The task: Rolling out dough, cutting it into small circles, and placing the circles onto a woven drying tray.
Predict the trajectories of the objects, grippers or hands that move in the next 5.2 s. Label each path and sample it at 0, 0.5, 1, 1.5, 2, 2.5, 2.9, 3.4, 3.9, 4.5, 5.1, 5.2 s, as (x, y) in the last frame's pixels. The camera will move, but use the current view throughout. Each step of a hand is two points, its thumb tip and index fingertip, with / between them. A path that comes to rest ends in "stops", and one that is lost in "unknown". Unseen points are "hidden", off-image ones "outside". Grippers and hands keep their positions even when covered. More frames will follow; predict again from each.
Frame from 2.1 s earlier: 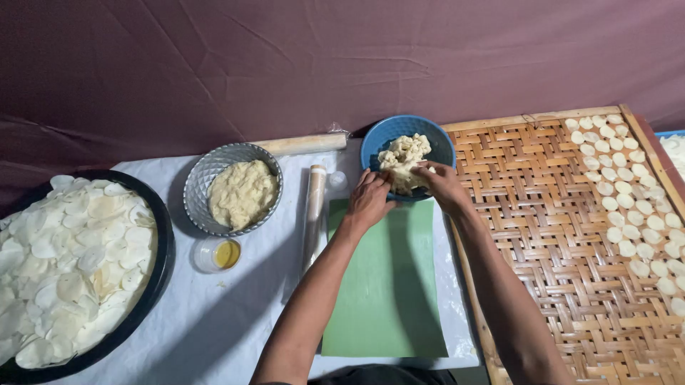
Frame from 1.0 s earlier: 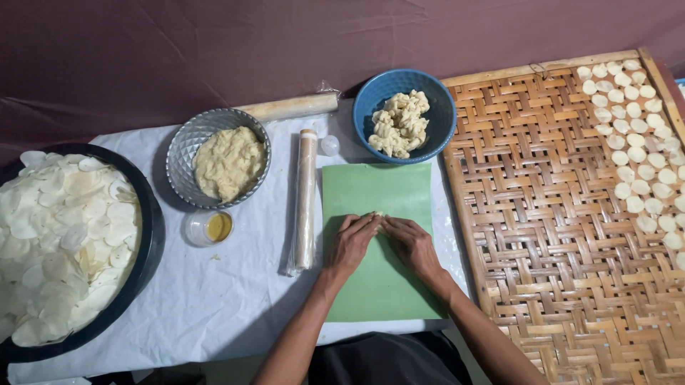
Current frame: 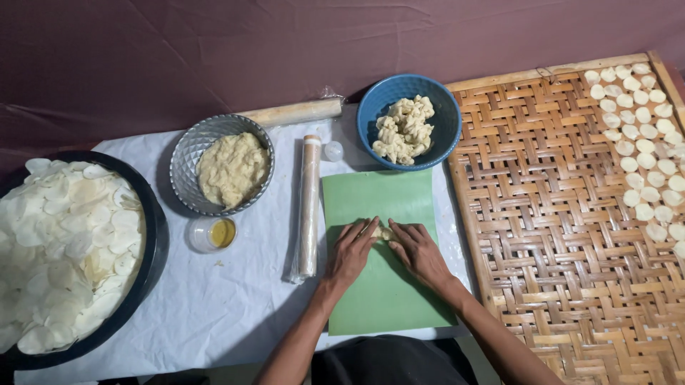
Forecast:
plastic-wrapped rolling pin: (309, 206) (309, 206) (310, 199) (362, 237) (372, 231) (370, 234) (370, 244) (373, 221) (371, 235) (372, 238) (374, 248) (376, 252)
main piece of dough: (383, 232) (376, 236) (368, 236) (382, 234) stops
left hand: (376, 237)/(381, 219) (350, 241)/(351, 223) (320, 247)/(302, 235) (359, 255)/(344, 233) (347, 222)/(340, 194) (348, 219)/(335, 190) (343, 240)/(338, 211) (348, 189)/(324, 162) (341, 224)/(325, 194) (346, 234)/(339, 207) (348, 251)/(341, 224) (348, 259)/(341, 231)
right hand: (391, 241)/(387, 225) (398, 244)/(394, 226) (367, 241)/(363, 227) (417, 221)/(415, 208) (416, 223)/(419, 195) (415, 224)/(424, 194) (412, 248)/(421, 219) (407, 207)/(428, 171) (409, 225)/(427, 199) (400, 248)/(419, 220) (403, 261)/(424, 233) (409, 267)/(422, 237)

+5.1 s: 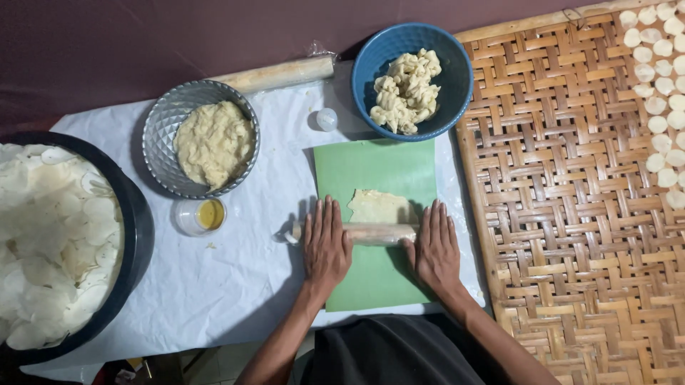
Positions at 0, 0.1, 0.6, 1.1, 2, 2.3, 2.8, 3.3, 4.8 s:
plastic-wrapped rolling pin: (375, 233) (376, 237) (375, 225) (375, 218) (372, 248) (380, 211) (379, 180) (377, 209) (375, 199)
left hand: (346, 229)/(338, 201) (347, 238)/(338, 209) (350, 191)/(325, 162) (343, 180)/(319, 152) (332, 262)/(329, 236) (349, 221)/(347, 201) (346, 165)/(334, 133) (348, 222)/(344, 194) (339, 182)/(321, 156)
right hand: (405, 238)/(428, 207) (411, 244)/(426, 212) (406, 199)/(440, 168) (408, 180)/(439, 150) (425, 269)/(423, 226) (415, 219)/(430, 202) (412, 166)/(434, 127) (412, 215)/(420, 181) (410, 190)/(426, 160)

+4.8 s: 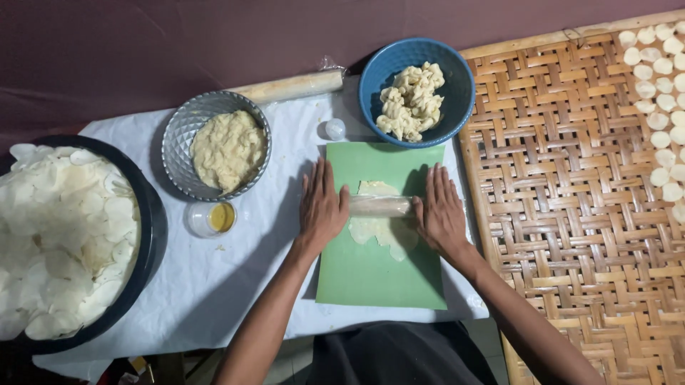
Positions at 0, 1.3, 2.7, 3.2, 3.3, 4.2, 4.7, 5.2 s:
plastic-wrapped rolling pin: (380, 206) (384, 213) (385, 237) (386, 250) (384, 240) (380, 285) (377, 242) (374, 211)
green mat: (382, 225) (382, 225) (382, 225) (382, 225) (382, 225) (380, 231) (386, 255) (386, 255)
left hand: (345, 189)/(329, 164) (350, 190)/(335, 162) (355, 200)/(326, 177) (357, 235)/(339, 209) (355, 208)/(328, 184) (353, 301)/(342, 275) (351, 260)/(346, 235) (344, 194)/(333, 168)
right hand: (414, 198)/(430, 169) (414, 189)/(437, 156) (410, 198)/(443, 168) (412, 229)/(433, 197) (407, 204)/(435, 173) (432, 172)/(437, 174) (433, 198)/(440, 180) (396, 191)/(411, 161)

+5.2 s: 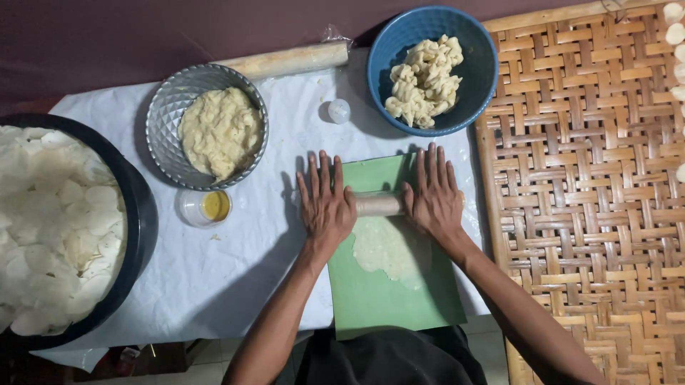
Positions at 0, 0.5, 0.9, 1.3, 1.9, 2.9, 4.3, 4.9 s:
plastic-wrapped rolling pin: (380, 203) (382, 212) (383, 204) (385, 194) (382, 210) (393, 238) (362, 213) (394, 195)
green mat: (391, 246) (391, 246) (391, 246) (391, 246) (391, 246) (391, 246) (386, 208) (389, 200)
left hand: (348, 184)/(336, 156) (352, 193)/(332, 162) (363, 166)/(324, 136) (356, 136)/(316, 111) (351, 160)/(317, 134) (347, 176)/(322, 150) (342, 233)/(319, 215) (348, 233)/(326, 225)
right hand: (404, 182)/(421, 149) (406, 194)/(425, 151) (398, 170)/(434, 137) (406, 142)/(442, 124) (399, 160)/(436, 134) (402, 175)/(427, 145) (444, 233)/(472, 204) (483, 156)/(495, 129)

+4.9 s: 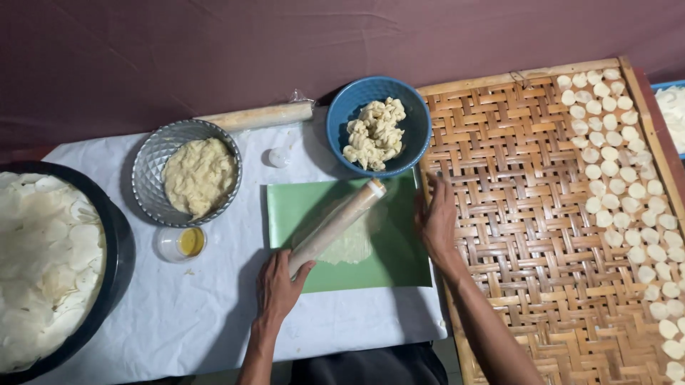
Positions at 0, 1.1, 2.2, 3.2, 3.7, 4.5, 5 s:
plastic-wrapped rolling pin: (334, 227) (304, 234) (315, 236) (315, 236) (304, 252) (335, 249) (341, 232)
green mat: (347, 234) (331, 238) stops
small piece of dough: hidden (392, 144) (381, 155) (389, 222) (383, 225) (380, 227) (364, 229)
left hand: (312, 265)/(293, 258) (306, 254)/(288, 250) (373, 157)/(374, 158) (381, 243)/(388, 216) (352, 238)/(350, 221) (347, 247)/(337, 229) (341, 231)/(343, 210)
right hand: (421, 195)/(428, 173) (401, 154)/(396, 138) (389, 158)/(387, 151) (383, 227)/(384, 212) (399, 244)/(411, 219) (389, 248)/(378, 225) (402, 246)/(409, 226)

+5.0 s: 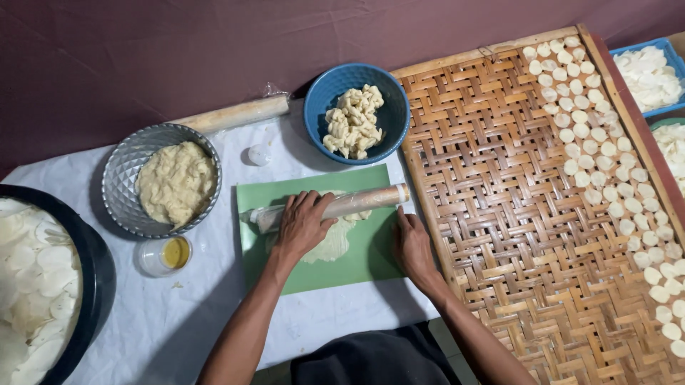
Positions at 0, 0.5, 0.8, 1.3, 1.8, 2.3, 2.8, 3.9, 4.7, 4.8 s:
plastic-wrapped rolling pin: (333, 206) (325, 203) (322, 187) (320, 175) (328, 210) (319, 205) (321, 218) (326, 250) (319, 258) (316, 248)
left hand: (331, 221)/(331, 199) (324, 189)/(310, 190) (320, 193)/(310, 170) (327, 168)/(299, 146) (326, 210)/(309, 183) (318, 182)/(293, 162) (325, 241)/(313, 214) (326, 263)/(312, 236) (330, 247)/(310, 225) (324, 215)/(298, 195)
right hand: (394, 229)/(398, 209) (370, 180)/(380, 182) (376, 194)/(380, 177) (366, 176)/(380, 146) (376, 209)/(387, 178) (362, 184)/(386, 154) (373, 236)/(383, 206) (378, 252)/(387, 222) (374, 235)/(384, 205) (365, 206)/(378, 175)

